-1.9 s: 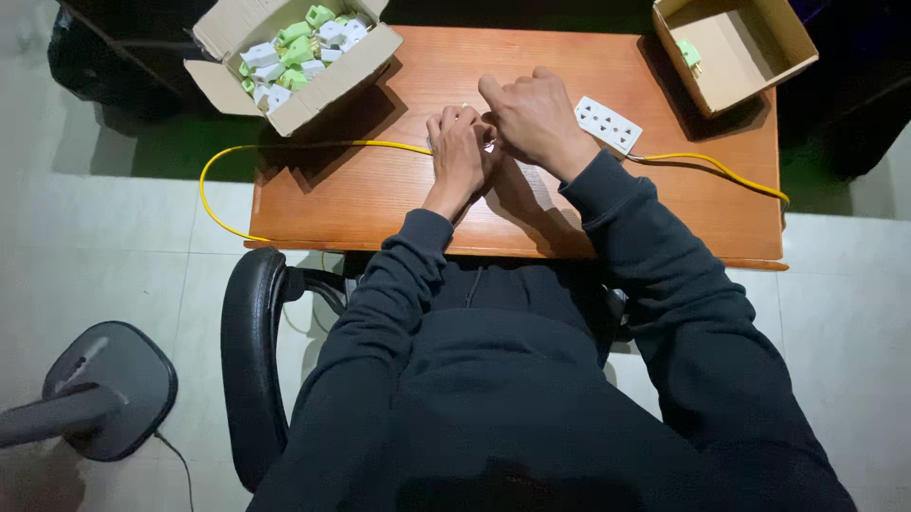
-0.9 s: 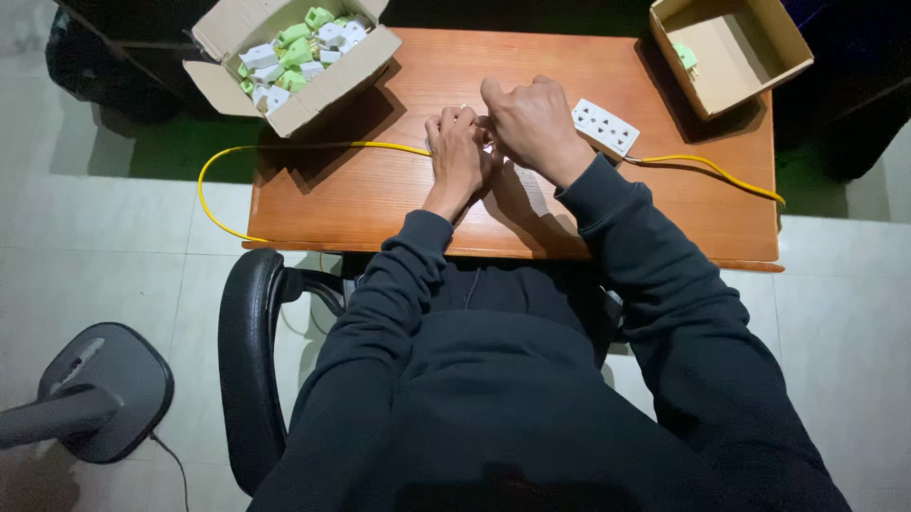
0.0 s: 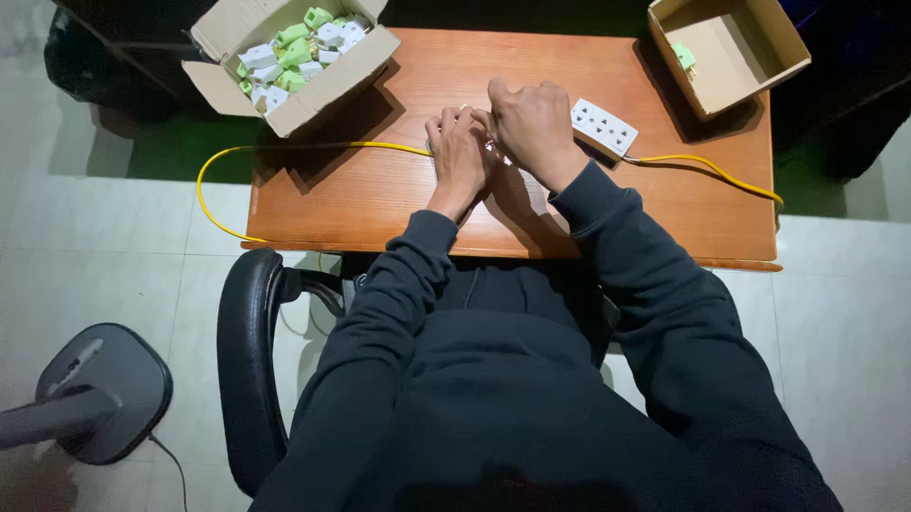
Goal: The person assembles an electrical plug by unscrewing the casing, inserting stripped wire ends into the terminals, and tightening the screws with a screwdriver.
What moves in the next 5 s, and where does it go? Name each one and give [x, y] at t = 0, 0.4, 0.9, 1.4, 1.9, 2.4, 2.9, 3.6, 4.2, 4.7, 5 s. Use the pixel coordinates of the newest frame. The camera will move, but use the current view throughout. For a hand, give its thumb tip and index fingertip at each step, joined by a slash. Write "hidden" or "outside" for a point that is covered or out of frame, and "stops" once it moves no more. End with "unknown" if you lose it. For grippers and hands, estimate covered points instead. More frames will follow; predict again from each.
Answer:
red and yellow screwdriver: hidden [499, 137] [514, 107] [491, 103] stops
green plug casing half: hidden [463, 115] [463, 115] [463, 115] [462, 117] [474, 141] stops
yellow cable: [356, 145] [352, 144] [346, 143] [332, 143] [328, 144] [339, 139] stops
left hand: [494, 146]/[489, 140] [507, 139]/[483, 147] [464, 144]/[480, 136] [452, 150]/[447, 146] [435, 137]/[426, 137] [465, 135]/[461, 135] [469, 145]/[471, 139] [475, 148]/[467, 143] [475, 152]/[474, 138] stops
right hand: [467, 110]/[510, 107] [482, 105]/[516, 105] [533, 118]/[542, 126] [491, 145]/[489, 132] [461, 130]/[477, 122] [484, 138]/[476, 124] [490, 127]/[484, 134] [493, 126]/[494, 138] [487, 141]/[485, 131] [480, 133]/[485, 132] [480, 137]/[488, 137]

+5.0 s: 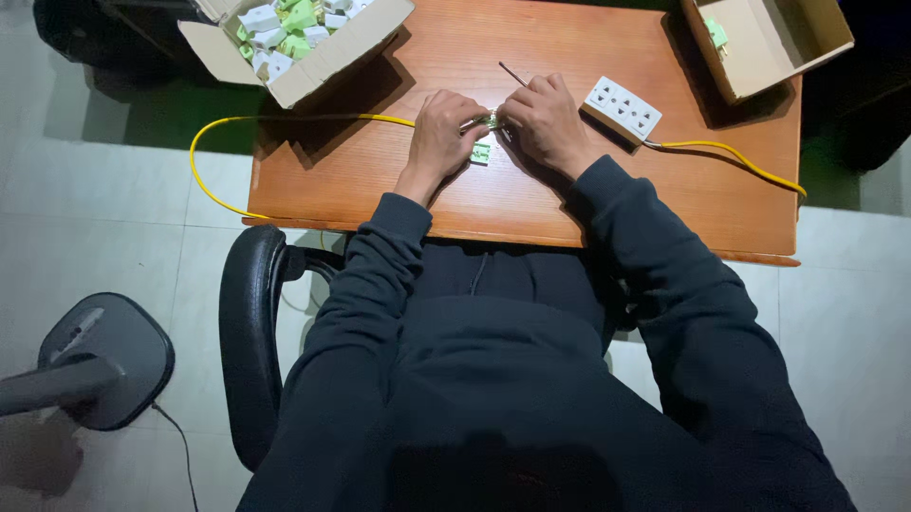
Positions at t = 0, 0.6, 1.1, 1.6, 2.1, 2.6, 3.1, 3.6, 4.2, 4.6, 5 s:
green plug casing half: [480, 154] [480, 154] [480, 152] [490, 161] [519, 141] [489, 114] [484, 116] [482, 118] [486, 119] [488, 125] [493, 116]
right hand: [494, 115]/[502, 115] [495, 129]/[496, 115] [472, 165]/[499, 133] [491, 179]/[509, 155] [514, 149]/[523, 125] [494, 112]/[508, 117] [492, 124]/[492, 119] [488, 125]/[492, 122] [489, 131]/[492, 121] [495, 125]/[493, 129] [489, 122]/[493, 119]

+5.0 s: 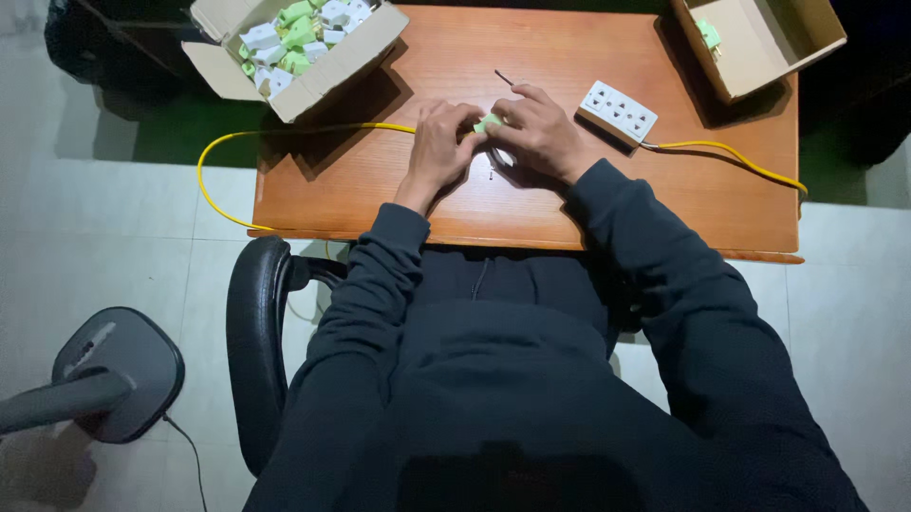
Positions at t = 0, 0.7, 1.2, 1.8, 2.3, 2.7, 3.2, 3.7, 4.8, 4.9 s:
green plug casing half: [487, 128] [483, 115] [477, 110] [469, 105] [474, 105] [475, 105] [477, 107] [468, 97] stops
green plug casing half: [488, 124] [483, 112] [478, 107] [469, 106] [474, 106] [475, 107] [477, 108] [468, 98] stops
left hand: [485, 134]/[484, 117] [482, 126]/[481, 112] [475, 121]/[477, 108] [475, 114]/[470, 106] [484, 122]/[473, 106] [480, 126]/[478, 105] [479, 123]/[479, 106] [469, 103]/[466, 94] stops
right hand: [486, 129]/[489, 126] [485, 116]/[483, 109] [480, 114]/[478, 102] [487, 173]/[485, 178] [475, 112]/[479, 112] [470, 110]/[476, 112] [479, 109]/[474, 68] [491, 164]/[496, 165] [474, 95]/[472, 94] [474, 92]/[472, 90]

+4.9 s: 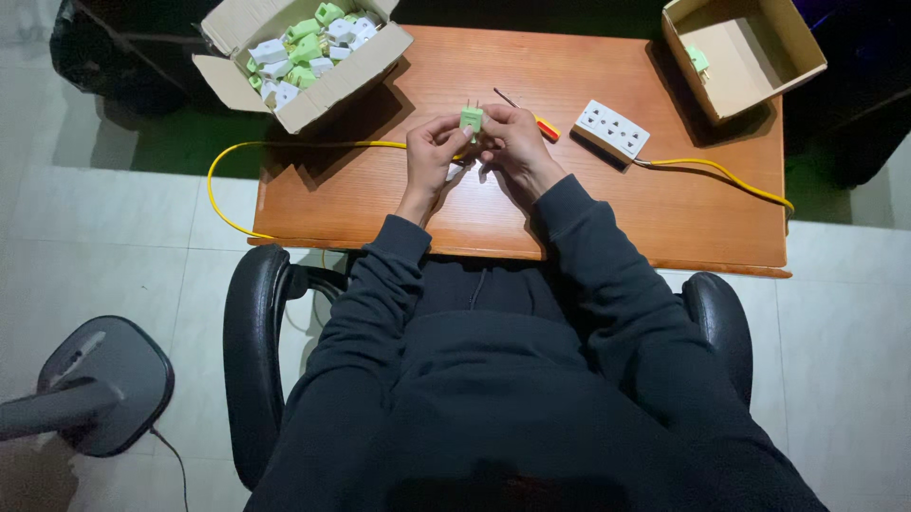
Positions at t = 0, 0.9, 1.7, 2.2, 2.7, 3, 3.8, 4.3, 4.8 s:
red and yellow screwdriver: [535, 119] [535, 119] [502, 119] [502, 150] [507, 148] [504, 145] [511, 144] stops
right hand: [474, 111]/[472, 109] [488, 126]/[489, 114] [516, 138]/[508, 127] [501, 153]/[493, 158] [499, 159]/[482, 168] [487, 152]/[488, 146] [504, 146]/[517, 147] [504, 143]/[524, 138] [502, 140]/[522, 135]

